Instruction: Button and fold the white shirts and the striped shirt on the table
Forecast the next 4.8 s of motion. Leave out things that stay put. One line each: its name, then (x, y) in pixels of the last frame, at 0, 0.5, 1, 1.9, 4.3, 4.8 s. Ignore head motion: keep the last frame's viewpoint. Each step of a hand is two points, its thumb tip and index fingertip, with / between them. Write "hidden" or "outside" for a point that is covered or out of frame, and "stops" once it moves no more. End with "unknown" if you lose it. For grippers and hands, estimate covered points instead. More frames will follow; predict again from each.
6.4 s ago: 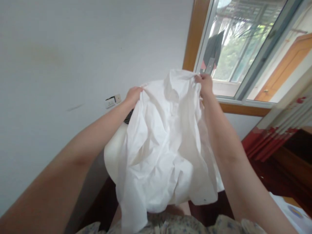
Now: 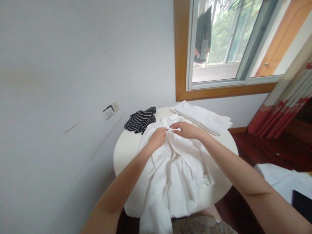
white collared button-up shirt: (171, 169) (174, 171) (177, 176) (177, 176) (179, 169) (179, 169)
left hand: (165, 134)/(169, 130) (166, 136)/(165, 131) (164, 135)/(162, 137) (159, 129)/(158, 129) unknown
right hand: (173, 131)/(169, 129) (173, 137)/(174, 130) (177, 135)/(178, 134) (184, 126)/(184, 127) unknown

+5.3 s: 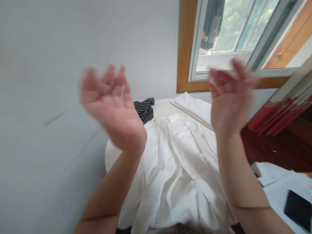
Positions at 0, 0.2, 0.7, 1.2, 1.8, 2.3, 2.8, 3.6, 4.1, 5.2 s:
right hand: (216, 91)/(197, 85) (172, 116)/(170, 117) (169, 128)/(170, 126) (171, 126)/(170, 127) (175, 123)/(174, 123) (169, 127)/(169, 127) (170, 128)/(169, 127) (170, 125)/(169, 124) (191, 119)/(193, 117) (188, 117)/(188, 115)

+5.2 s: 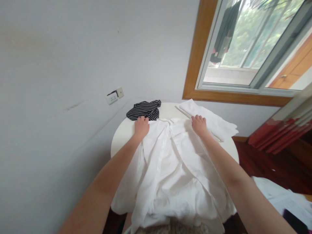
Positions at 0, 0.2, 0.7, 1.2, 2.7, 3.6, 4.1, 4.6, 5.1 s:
white collared button-up shirt: (173, 172) (172, 172) (171, 165) (172, 167) (171, 169) stops
left hand: (149, 123)/(149, 121) (164, 122)/(165, 121) (166, 127)/(167, 124) (167, 127)/(168, 124) (169, 127)/(167, 127) (171, 131)/(169, 129) (170, 129)/(169, 129) (169, 126)/(169, 128) (169, 125)/(168, 127)
right hand: (192, 121)/(192, 119) (178, 122)/(177, 120) (170, 128)/(171, 124) (173, 126)/(173, 127) (174, 125)/(173, 126) (175, 129)/(173, 127) (175, 128)/(174, 127) (173, 128)/(173, 128) (173, 127)/(171, 127)

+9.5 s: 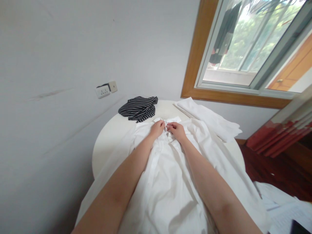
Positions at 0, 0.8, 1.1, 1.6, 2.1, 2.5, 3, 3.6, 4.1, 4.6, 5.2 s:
left hand: (164, 123)/(164, 127) (166, 125)/(166, 127) (166, 125)/(166, 127) (166, 126)/(165, 128) (166, 126)/(166, 126) (167, 127)/(167, 127) (166, 126)/(167, 126) (166, 124)/(167, 127) (167, 125)/(168, 127) (167, 126)/(167, 128) (155, 124)/(156, 124)

